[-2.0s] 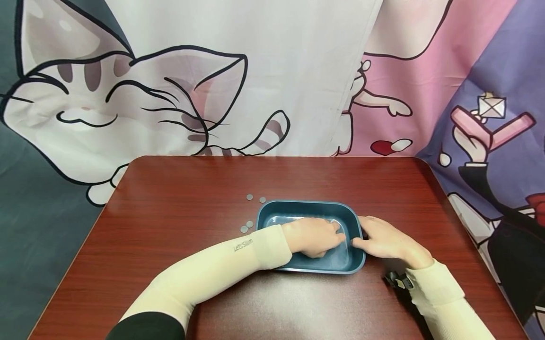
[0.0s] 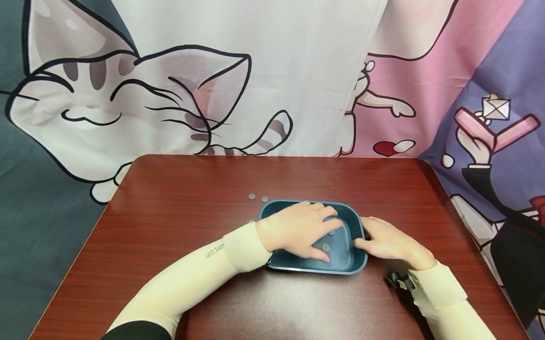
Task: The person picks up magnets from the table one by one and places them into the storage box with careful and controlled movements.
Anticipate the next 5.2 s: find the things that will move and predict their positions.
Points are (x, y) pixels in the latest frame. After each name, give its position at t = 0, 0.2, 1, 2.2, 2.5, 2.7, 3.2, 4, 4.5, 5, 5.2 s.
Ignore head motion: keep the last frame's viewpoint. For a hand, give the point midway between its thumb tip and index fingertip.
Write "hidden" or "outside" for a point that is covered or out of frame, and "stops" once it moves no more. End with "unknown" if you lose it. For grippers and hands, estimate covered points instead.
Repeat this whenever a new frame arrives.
small round gray magnet: (252, 223) (252, 223) (252, 223) (252, 223) (248, 225) (243, 227) (234, 226) (230, 227) stops
left hand: (335, 243) (326, 237) (264, 214) (245, 224) (243, 223) (240, 225) (228, 225) (226, 223) (221, 222) (239, 210) (252, 208)

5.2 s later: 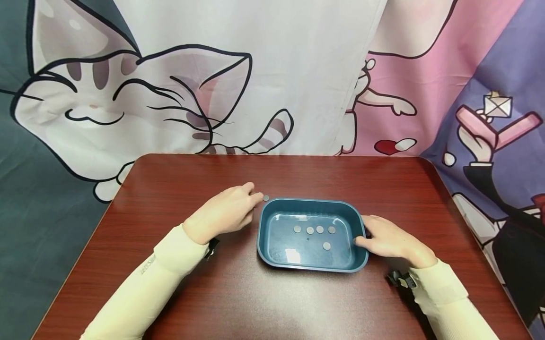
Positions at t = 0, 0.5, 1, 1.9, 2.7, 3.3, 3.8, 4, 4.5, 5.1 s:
left hand: (253, 206) (295, 218) (323, 233) (320, 247) (323, 247) (328, 242) (299, 225) (280, 222) (248, 224) (232, 229)

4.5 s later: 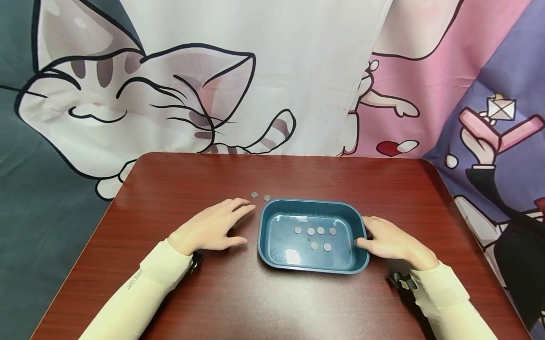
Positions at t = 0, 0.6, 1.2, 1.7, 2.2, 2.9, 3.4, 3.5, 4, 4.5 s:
left hand: (250, 224) (234, 228) (232, 226) (243, 219) (277, 216) (311, 222) (311, 241) (309, 243) stops

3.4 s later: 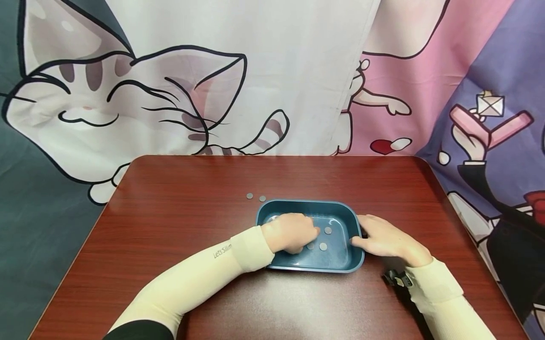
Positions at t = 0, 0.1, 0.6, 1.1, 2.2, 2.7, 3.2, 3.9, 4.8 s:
left hand: (306, 240) (304, 243) (302, 246) (302, 244) (300, 218) (275, 199) (259, 191) (256, 197) (246, 199)

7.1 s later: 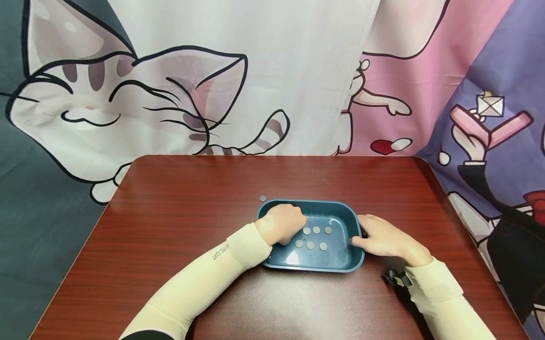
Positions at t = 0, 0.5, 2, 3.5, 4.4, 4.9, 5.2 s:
left hand: (291, 231) (290, 232) (298, 222) (272, 195) (259, 198) (255, 196) (263, 199)

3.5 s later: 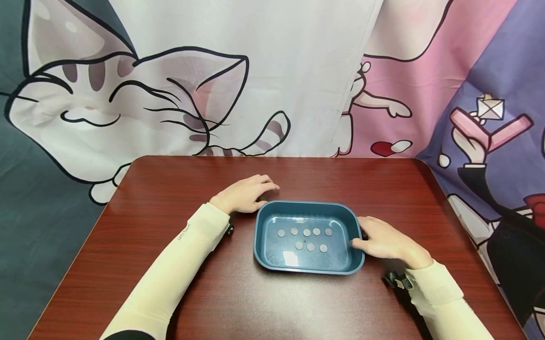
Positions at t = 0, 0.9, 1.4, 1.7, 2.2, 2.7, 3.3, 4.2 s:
small round gray magnet: hidden hidden hidden (265, 197) (290, 216) (303, 230) hidden hidden
left hand: (272, 196) (260, 199) (255, 198) (264, 200) (285, 220) (297, 231) (293, 242) (294, 241)

